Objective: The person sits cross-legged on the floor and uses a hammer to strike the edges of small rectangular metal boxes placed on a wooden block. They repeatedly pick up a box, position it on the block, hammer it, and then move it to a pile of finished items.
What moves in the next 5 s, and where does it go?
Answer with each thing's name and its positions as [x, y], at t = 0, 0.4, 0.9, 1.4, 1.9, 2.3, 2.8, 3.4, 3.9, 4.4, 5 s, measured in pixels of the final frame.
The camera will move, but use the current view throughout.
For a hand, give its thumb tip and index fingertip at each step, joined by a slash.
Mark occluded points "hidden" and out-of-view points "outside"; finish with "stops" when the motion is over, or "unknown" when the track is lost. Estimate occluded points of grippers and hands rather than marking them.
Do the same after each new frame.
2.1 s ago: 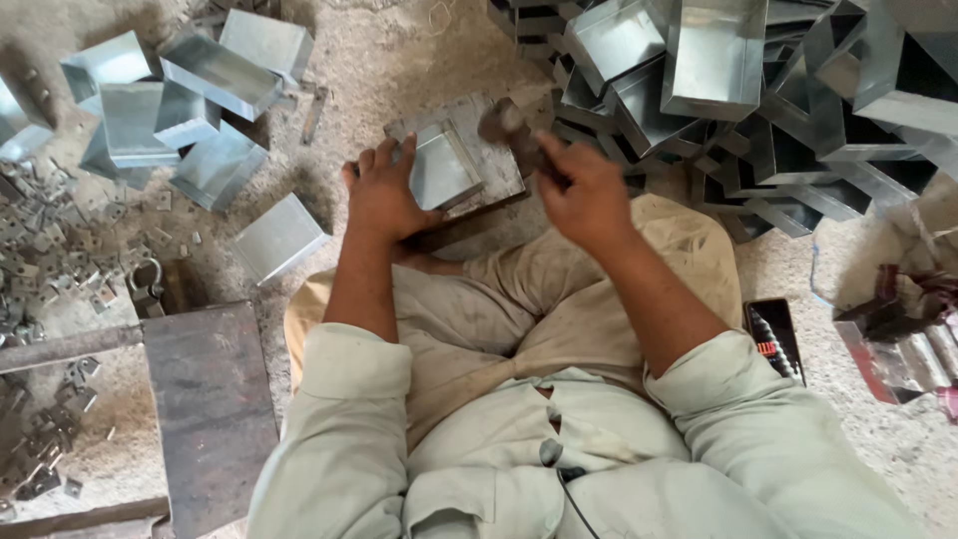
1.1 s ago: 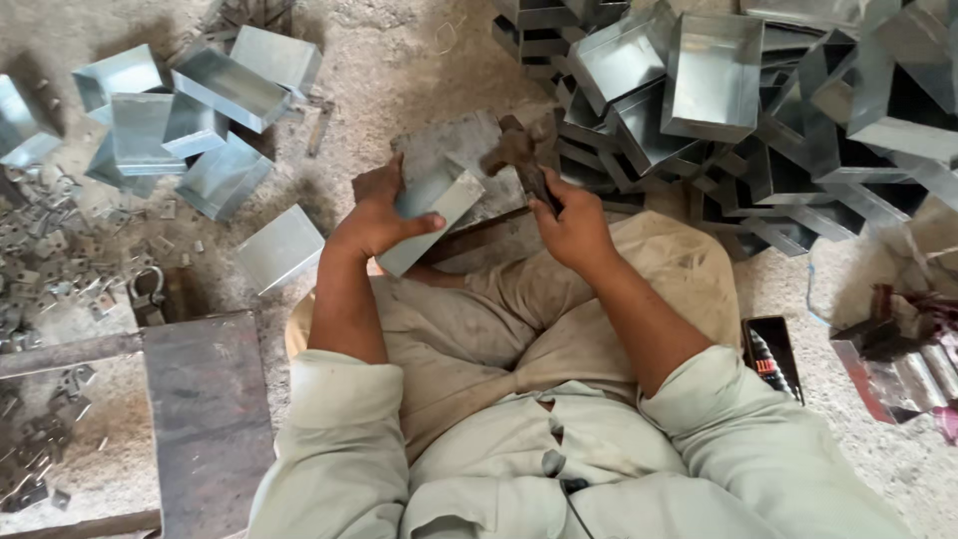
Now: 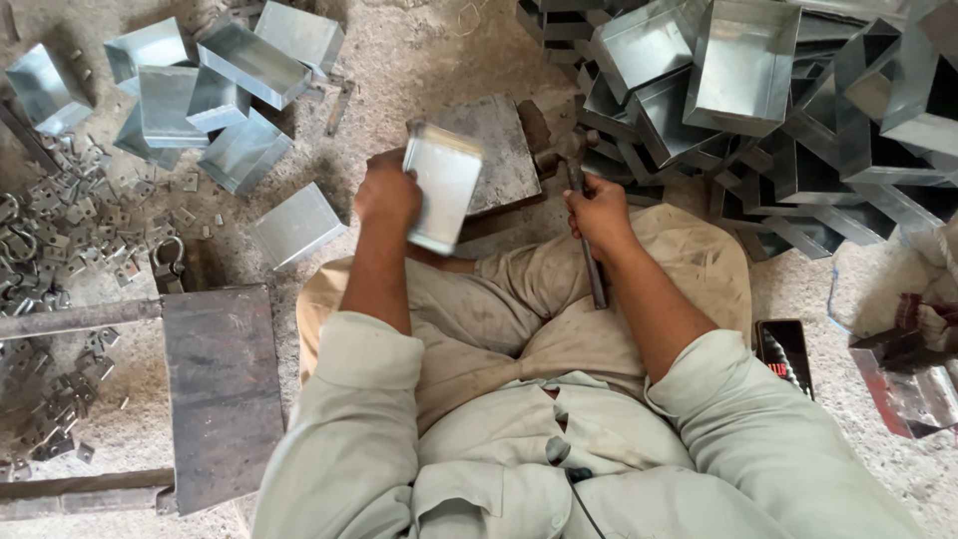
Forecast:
hammer: [578, 187] [668, 105] [564, 134] [540, 140] [561, 173] [580, 187] [583, 178] [580, 166] [560, 177] [570, 159] [600, 158]
rectangular sheet-metal box: [440, 189] [436, 172] [440, 174] [443, 168] [476, 170] [466, 178] [486, 148] [480, 140] [485, 137] [485, 138] [472, 158]
left hand: [414, 174]/[411, 157] [434, 169]/[442, 148] [441, 170]/[450, 147] [442, 167]/[449, 147] [444, 164]/[455, 134] [481, 176]/[448, 132] [494, 209]/[427, 107] [510, 202]/[432, 107] [510, 200]/[435, 106] [506, 202]/[436, 105] [491, 215]/[425, 108]
right hand: [566, 193]/[562, 182] [643, 149]/[674, 115] [563, 166]/[576, 116] [543, 176]/[549, 130] [566, 208]/[574, 178] [577, 206]/[579, 192] [583, 212]/[587, 174] [581, 200]/[580, 172] [567, 212]/[572, 167] [570, 198]/[587, 148] [587, 198]/[618, 151]

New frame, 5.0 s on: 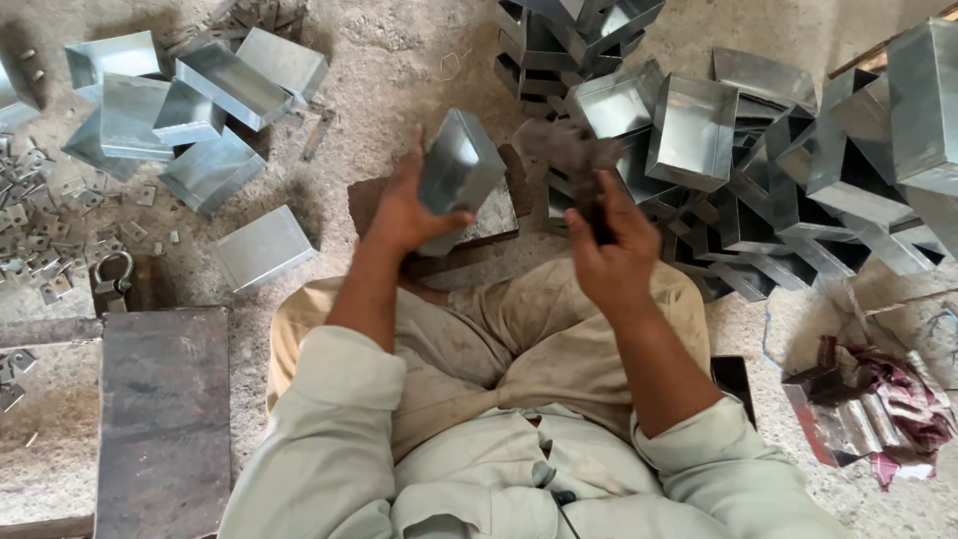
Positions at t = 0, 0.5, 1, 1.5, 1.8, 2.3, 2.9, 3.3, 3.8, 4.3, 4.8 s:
hammer: [584, 177] [520, 184] [514, 219] [515, 225] [515, 225] [530, 205] [554, 175] [547, 161] [568, 147] [674, 89] [461, 117]
rectangular sheet-metal box: [455, 177] [421, 226] [230, 68] [190, 32] stops
rectangular sheet-metal box: [693, 130] [693, 130] [693, 130] [693, 130] [705, 131] [460, 162] [418, 184] [424, 185] [425, 181] [484, 173] [483, 173]
left hand: [472, 230]/[414, 126] [431, 214]/[401, 175] [287, 115]/[239, 59] [427, 188]/[407, 162] [419, 185]/[407, 168] [445, 178]/[428, 175] [424, 173]/[431, 160] [431, 178]/[437, 169] [436, 174]/[437, 167] [455, 176]/[447, 154] [463, 177]/[454, 154]
right hand: [570, 213]/[600, 171] [523, 219]/[531, 180] [511, 237]/[519, 206] [638, 175]/[676, 144] [662, 185]/[675, 163] [503, 237]/[498, 206] [547, 204]/[568, 169] [534, 191]/[546, 186] [553, 181]/[576, 142] [649, 147]/[696, 86] [490, 154]/[489, 105]

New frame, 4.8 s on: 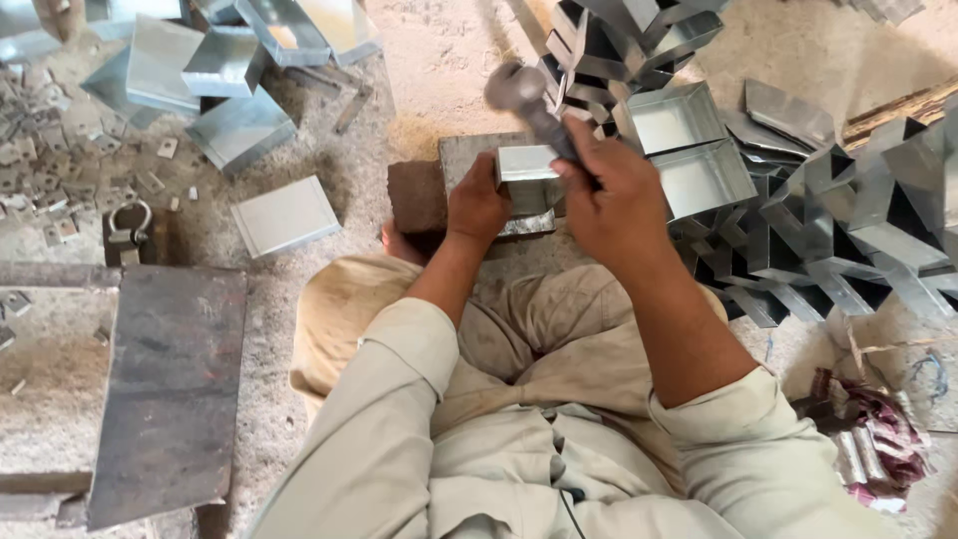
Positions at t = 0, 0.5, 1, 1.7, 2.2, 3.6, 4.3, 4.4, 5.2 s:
hammer: [546, 123] [574, 120] [539, 149] [597, 180] [560, 204] [558, 218] [596, 210] [596, 218] [588, 218]
rectangular sheet-metal box: [533, 180] [538, 183] [535, 181] [477, 184] [475, 193] [479, 194] [474, 225] [480, 222] [484, 222]
left hand: [501, 181]/[498, 157] [504, 184]/[499, 160] [503, 182]/[498, 156] [500, 175]/[504, 168] [465, 168]/[473, 159] [477, 243]/[469, 157] [486, 233]/[443, 165] [494, 242]/[456, 151] [453, 229]/[440, 159]
right hand: [564, 163]/[573, 115] [573, 179]/[587, 131] [552, 183]/[558, 143] [585, 199]/[602, 173] [557, 229]/[557, 213] [570, 248]/[573, 215] [582, 234]/[593, 212] [587, 235]/[595, 221] [578, 233]/[583, 225]

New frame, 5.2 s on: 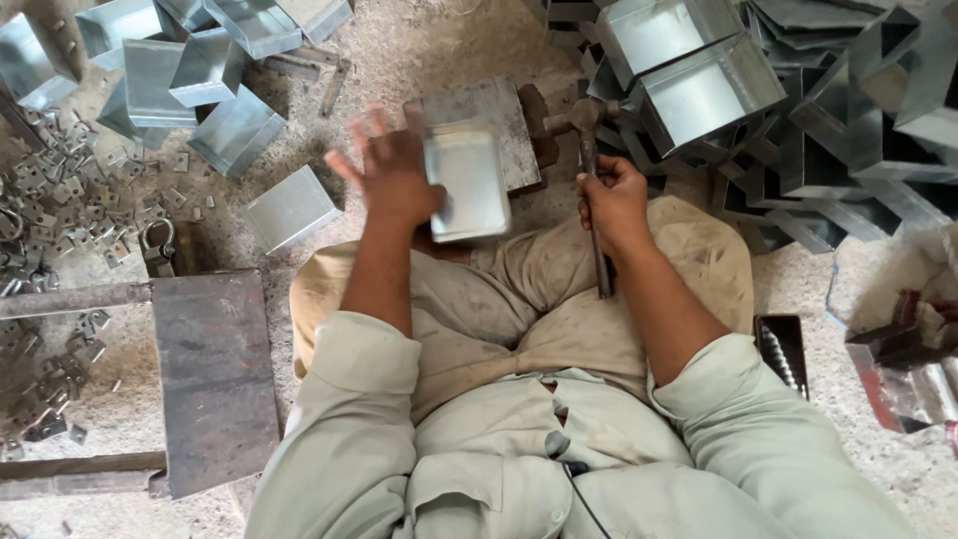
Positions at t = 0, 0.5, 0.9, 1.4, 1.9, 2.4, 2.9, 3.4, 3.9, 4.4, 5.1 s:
hammer: [588, 154] [620, 107] [840, 129] [565, 131] [565, 143] [622, 160] [597, 183] [596, 163] [521, 170] [902, 87] [540, 154]
rectangular sheet-metal box: [467, 181] [448, 163] [456, 157] [455, 156] [457, 155] [481, 153] [468, 165] [464, 155] [465, 163] [449, 192] [451, 194]
left hand: [438, 194]/[411, 120] [449, 153]/[458, 130] [461, 152]/[472, 129] [459, 152]/[468, 130] [457, 153]/[465, 129] [443, 133]/[432, 116] [487, 165]/[439, 119] [482, 206]/[444, 119] [470, 213]/[440, 120] [460, 173]/[445, 152] [463, 177]/[432, 143]
right hand: [580, 174]/[588, 162] [613, 157]/[652, 111] [798, 150]/[779, 134] [576, 169]/[587, 130] [573, 176]/[582, 137] [611, 189]/[624, 157] [590, 198]/[598, 177] [591, 188]/[603, 161] [543, 198]/[541, 167] [770, 156]/[828, 134] [555, 189]/[561, 155]

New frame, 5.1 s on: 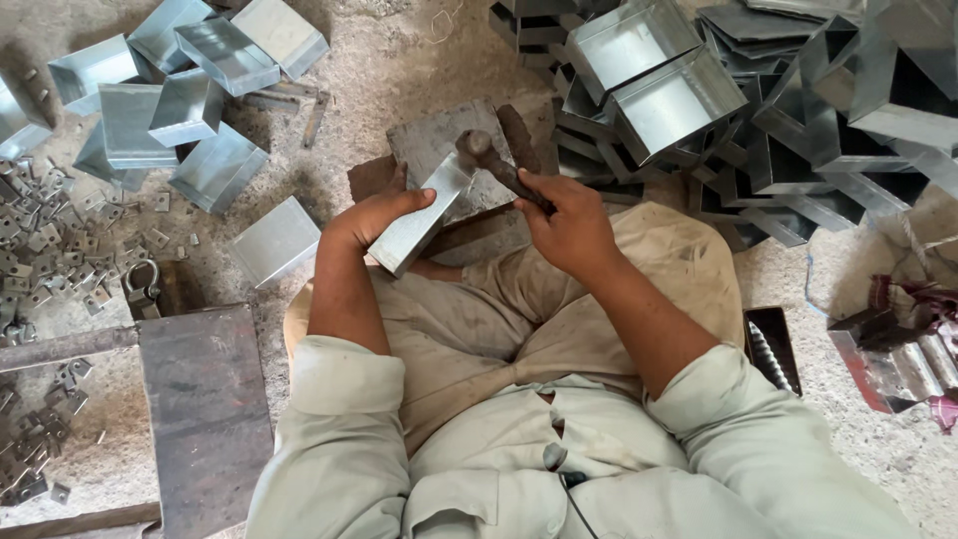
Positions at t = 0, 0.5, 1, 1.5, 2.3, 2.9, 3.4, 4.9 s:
hammer: [501, 169] [565, 144] [545, 152] [541, 145] [514, 171] [564, 179] [553, 184] [510, 191]
rectangular sheet-metal box: [422, 214] [440, 165] [442, 139] [440, 142] [438, 176] [428, 184] [430, 179] [122, 129]
left hand: [431, 196]/[401, 166] [456, 207]/[378, 112] [466, 194]/[391, 113] [466, 197]/[392, 120] [454, 226]/[418, 137] [246, 162]/[229, 157] [463, 225]/[425, 144] [288, 125]/[212, 85]
right hand: [518, 202]/[521, 169] [564, 186]/[584, 138] [551, 194]/[558, 161] [539, 186]/[552, 149] [529, 204]/[530, 170] [561, 189]/[561, 175] [549, 199]/[548, 186] [509, 214]/[520, 175]

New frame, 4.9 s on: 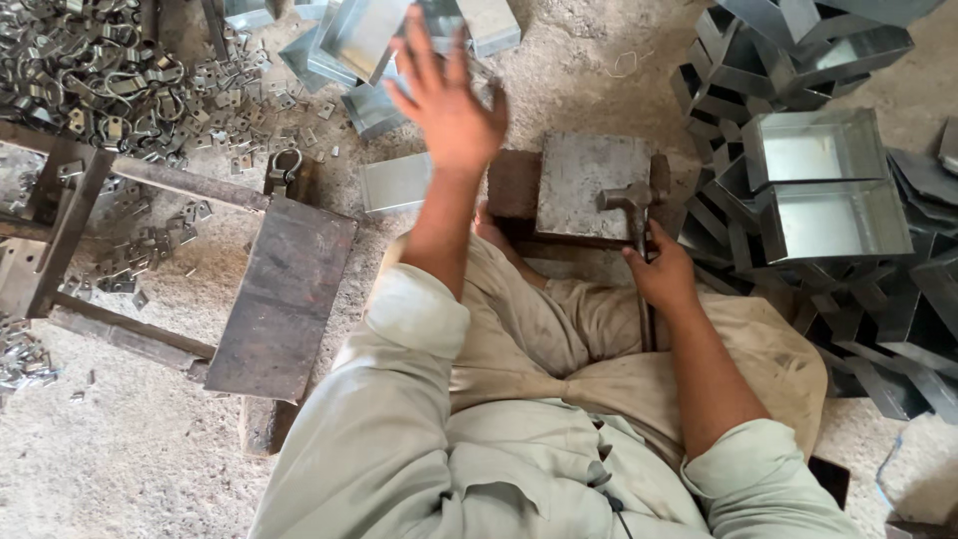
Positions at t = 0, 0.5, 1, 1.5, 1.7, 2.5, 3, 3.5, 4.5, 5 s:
hammer: [639, 228] [649, 227] [658, 221] [667, 215] [756, 185] [714, 188] [691, 208] [699, 226] [693, 197] [746, 182]
rectangular sheet-metal box: [367, 33] [305, 7] stops
rectangular sheet-metal box: [835, 222] [861, 216] [676, 182] [631, 167] [622, 183] [627, 180] [615, 182] [602, 173] [605, 177] [574, 186]
left hand: [494, 86]/[459, 27] [576, 174]/[567, 139] [584, 163]/[594, 182] [567, 156]/[583, 133] [593, 171]/[611, 157] [594, 171]/[605, 165] [587, 173]/[599, 162] [597, 221]/[574, 137] [573, 224]/[576, 138] [564, 173]/[540, 162]
right hand: [628, 248]/[655, 217] [766, 257]/[798, 247] [646, 248]/[656, 232] [661, 252]/[679, 226] [735, 233]/[791, 201] [709, 237]/[732, 198] [689, 245]/[712, 214] [689, 261]/[710, 231] [700, 240]/[723, 212] [720, 220]/[756, 201]

